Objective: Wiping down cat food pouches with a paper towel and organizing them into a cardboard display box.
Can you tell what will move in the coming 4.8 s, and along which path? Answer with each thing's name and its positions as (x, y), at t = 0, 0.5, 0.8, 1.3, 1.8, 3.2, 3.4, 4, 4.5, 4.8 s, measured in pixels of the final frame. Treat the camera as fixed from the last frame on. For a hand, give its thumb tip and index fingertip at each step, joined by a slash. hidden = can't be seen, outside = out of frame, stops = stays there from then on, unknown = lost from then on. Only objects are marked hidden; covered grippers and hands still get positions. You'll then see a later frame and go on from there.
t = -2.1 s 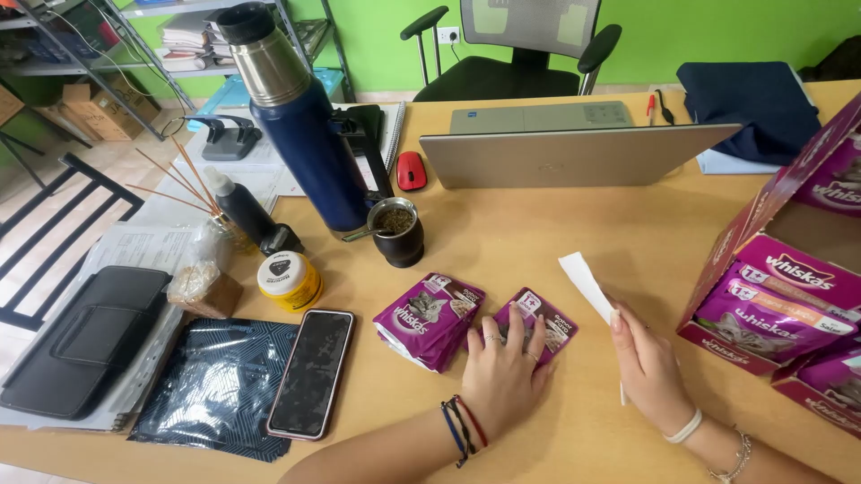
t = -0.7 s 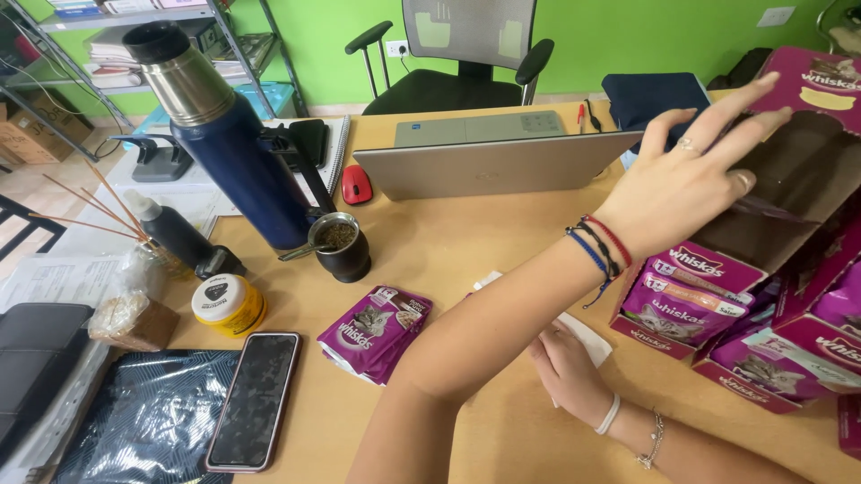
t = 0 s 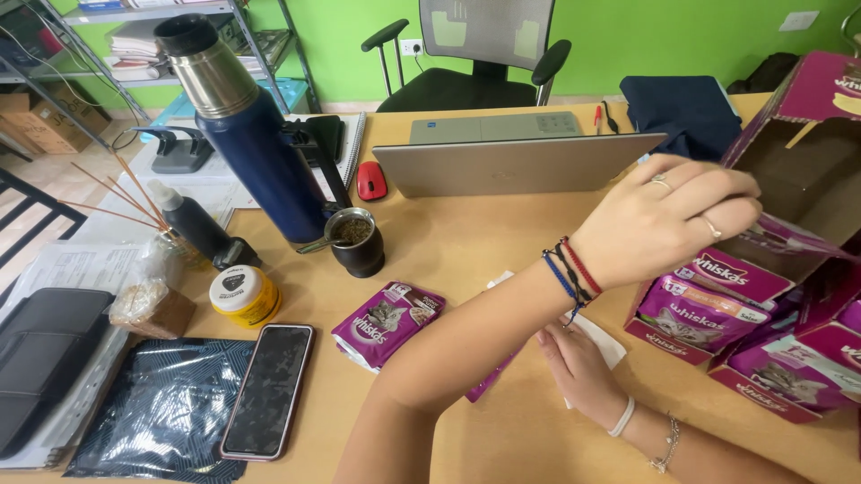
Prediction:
white paper towel: (592, 339) (584, 337) (574, 343) (553, 333) (560, 334) (524, 333) (528, 330) (519, 327) (512, 350) (518, 352)
purple Whiskas cat food pouch: (787, 239) (639, 258) (523, 310) (512, 341) (521, 351) (515, 366) (514, 364) (497, 330) (491, 321) (503, 331)
left hand: (731, 195)/(748, 206) (595, 238)/(593, 204) (504, 292)/(486, 265) (483, 307)/(471, 307) (492, 327)/(515, 330) (455, 310)/(535, 323) (454, 310)/(530, 313) (432, 293)/(502, 287) (438, 296)/(511, 305) (450, 310)/(533, 321)
right hand: (540, 332)/(526, 336) (550, 330)/(536, 308) (571, 315)/(548, 304) (549, 337)/(528, 325) (552, 338)/(537, 334) (505, 433)/(485, 341) (508, 426)/(492, 331) (513, 428)/(499, 330) (499, 466)/(482, 356) (496, 460)/(480, 355)

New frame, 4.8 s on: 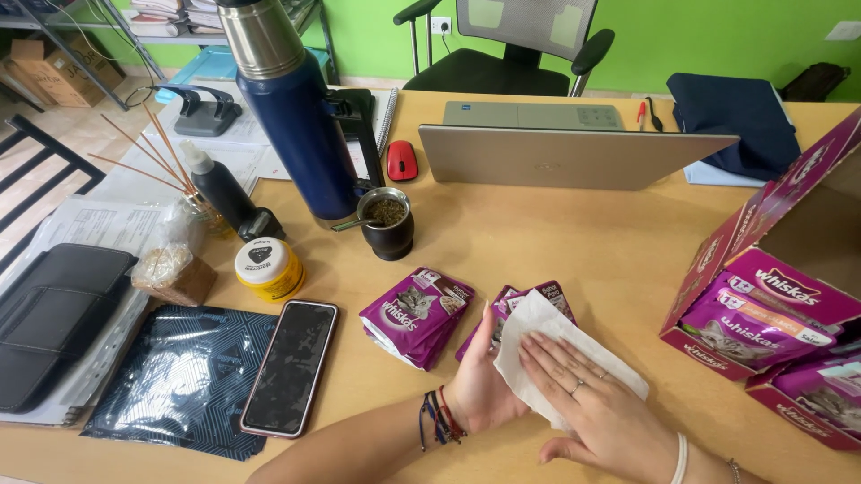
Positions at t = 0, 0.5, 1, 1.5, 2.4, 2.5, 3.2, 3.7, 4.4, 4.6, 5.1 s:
white paper towel: (560, 354) (573, 345) (567, 338) (555, 355) (557, 350) (561, 344) (570, 344) (685, 299) (604, 338) (574, 338) (543, 365)
purple Whiskas cat food pouch: (538, 329) (550, 385) (535, 337) (517, 317) (540, 350) (547, 375) (530, 330) (521, 300) (508, 326) (518, 335) (529, 334)
left hand: (492, 305)/(575, 323) (500, 312)/(574, 317) (480, 296)/(549, 295) (477, 290)/(532, 286) (504, 320)/(571, 322) (507, 322)/(569, 317) (512, 312)/(535, 291) (495, 292)/(504, 284) (475, 292)/(553, 317) (493, 295)/(552, 309) (490, 304)/(565, 334)
right hand: (530, 462)/(519, 354) (533, 445)/(535, 333) (544, 430)/(544, 328) (547, 405)/(528, 350) (544, 396)/(523, 346) (547, 387)/(526, 336) (576, 378)/(546, 337) (726, 296)/(687, 283) (619, 352)/(592, 301) (593, 375)/(570, 327) (549, 421)/(511, 382)

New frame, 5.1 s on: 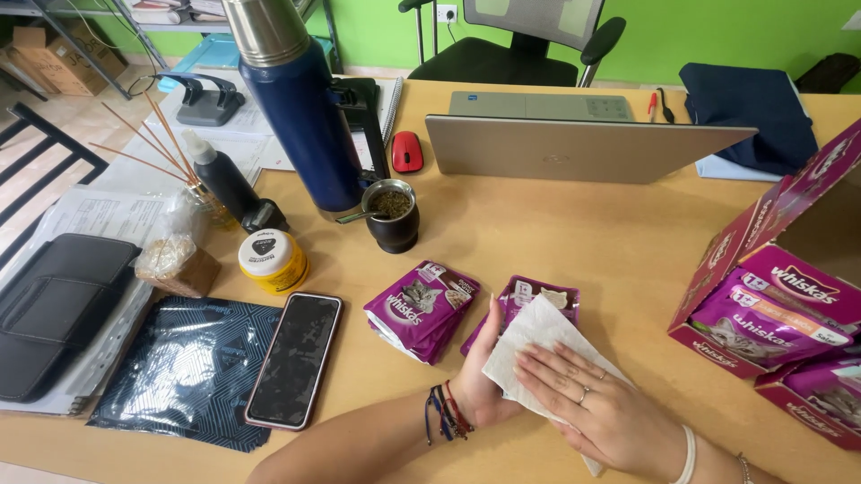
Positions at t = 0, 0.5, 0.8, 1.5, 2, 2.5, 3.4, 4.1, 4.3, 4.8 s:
white paper towel: (549, 360) (558, 351) (567, 337) (564, 343) (552, 363) (548, 362) (566, 340) (554, 354) stops
purple Whiskas cat food pouch: (535, 329) (549, 371) (547, 371) (525, 335) (523, 327) (543, 348) (535, 343) (524, 325) (529, 327) (546, 358)
left hand: (496, 299)/(571, 329) (515, 312)/(582, 335) (517, 311)/(577, 329) (491, 291)/(562, 306) (488, 290)/(559, 310) (506, 305)/(571, 332) (504, 299)/(568, 311) (492, 288)/(553, 306) (497, 293)/(560, 313) (511, 307)/(582, 336)
right hand: (555, 417)/(517, 377) (548, 395)/(520, 350) (560, 376)/(533, 329) (560, 390)/(531, 342) (545, 421)/(516, 370) (546, 419)/(513, 371) (564, 381)/(537, 331) (551, 412)/(522, 359) (546, 418)/(516, 366) (549, 411)/(518, 359)

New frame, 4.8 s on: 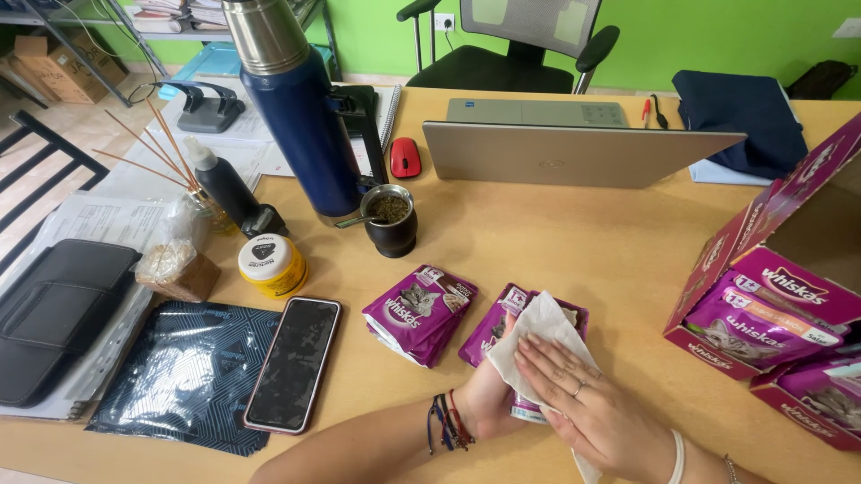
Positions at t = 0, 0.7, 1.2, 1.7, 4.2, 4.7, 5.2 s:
white paper towel: (545, 359) (564, 342) (554, 353) (548, 363) (707, 468) (695, 431) (707, 433)
purple Whiskas cat food pouch: (543, 360) (541, 358) (527, 332) (534, 340) (505, 330) stops
purple Whiskas cardboard display box: (815, 226) (815, 226) (815, 226) (815, 226) (815, 226) (815, 226) outside
left hand: (509, 310)/(579, 338) (510, 305)/(576, 321) (496, 292)/(565, 313) (502, 304)/(570, 333) unknown
right hand: (546, 413)/(516, 361) (561, 383)/(536, 333) (552, 406)/(527, 354) (546, 422)/(518, 370) outside (600, 472)/(632, 393) (644, 430)/(642, 392)

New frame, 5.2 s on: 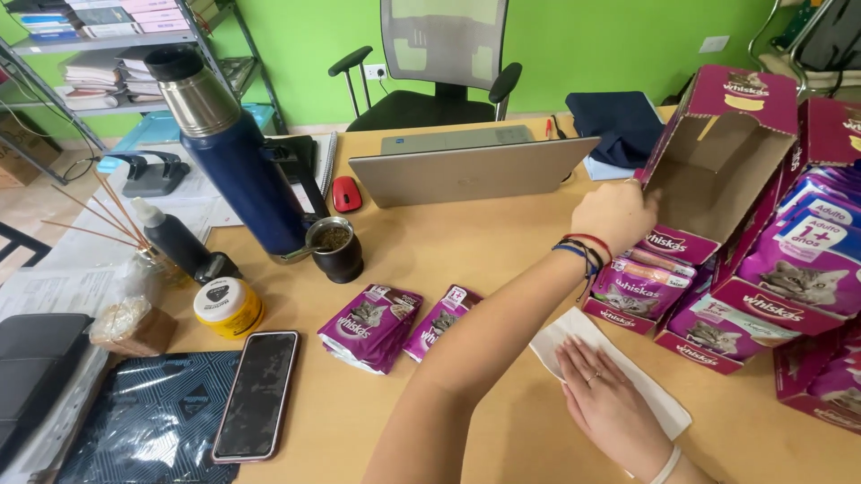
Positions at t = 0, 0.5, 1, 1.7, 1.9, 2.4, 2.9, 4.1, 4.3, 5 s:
white paper towel: (609, 372) (612, 376) (616, 322) (515, 290) (489, 301) (497, 344) (524, 322) (511, 365) (521, 352) (583, 273)
purple Whiskas cardboard display box: (713, 168) (606, 194) (485, 328) (482, 379) (484, 384) (476, 403) (472, 388) (470, 409) (468, 399) (474, 352)
left hand: (660, 189)/(636, 212) (523, 219)/(526, 217) (406, 338)/(388, 358) (413, 373)/(406, 390) (418, 380)/(394, 405) (415, 383)/(388, 406) (401, 376)/(392, 397) (416, 388)/(379, 411) (409, 382)/(385, 407) (399, 387)/(415, 368)
right hand: (566, 384)/(559, 351) (586, 378)/(571, 344) (647, 316)/(633, 302) (522, 338)/(479, 302) (507, 351)/(461, 319) (523, 417)/(456, 377) (559, 380)/(502, 344) (539, 447)/(476, 400) (557, 428)/(492, 385) (620, 292)/(598, 256)

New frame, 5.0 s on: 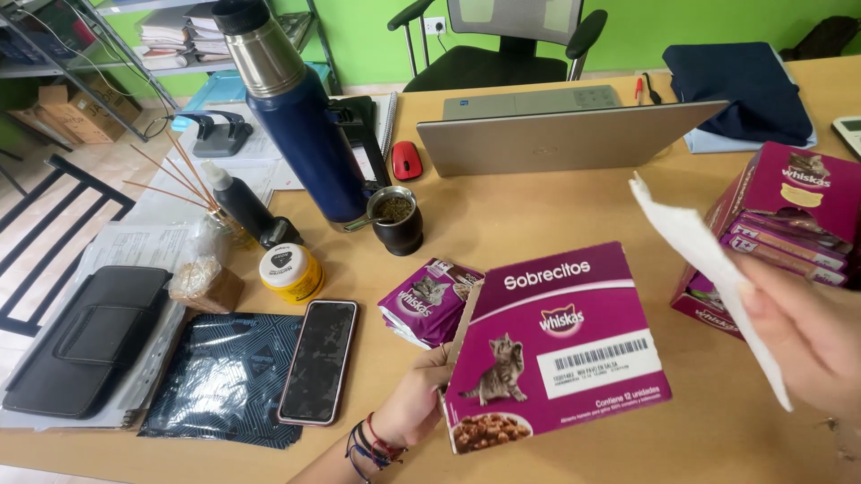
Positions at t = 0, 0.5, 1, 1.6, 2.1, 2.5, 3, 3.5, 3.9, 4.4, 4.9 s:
white paper towel: (713, 276) (599, 303) (565, 381) (607, 337) (616, 292) (595, 308) (566, 374) (576, 396) (611, 364) (631, 311) (630, 273)
purple Whiskas cardboard display box: (554, 347) (552, 357) (566, 353) (533, 326) (568, 366) (574, 387) (584, 376) (564, 341) (537, 325) (541, 337) (573, 379)
left hand: (470, 375)/(488, 358) (492, 386)/(513, 366) (490, 384)/(507, 359) (474, 357)/(510, 355) (492, 404)/(510, 376) (510, 412)/(529, 392) (507, 407)/(523, 389) (491, 388)/(510, 371) (479, 372)/(502, 362) (492, 375)/(506, 342) (500, 393)/(516, 374)
right hand: (761, 302)/(734, 255) (585, 355)/(537, 325) (540, 450)/(494, 422) (600, 397)/(547, 371) (610, 355)/(564, 313) (583, 365)/(532, 335) (545, 441)/(500, 410) (561, 477)/(509, 445) (606, 432)/(551, 401) (645, 382)/(587, 333) (638, 344)/(588, 295)

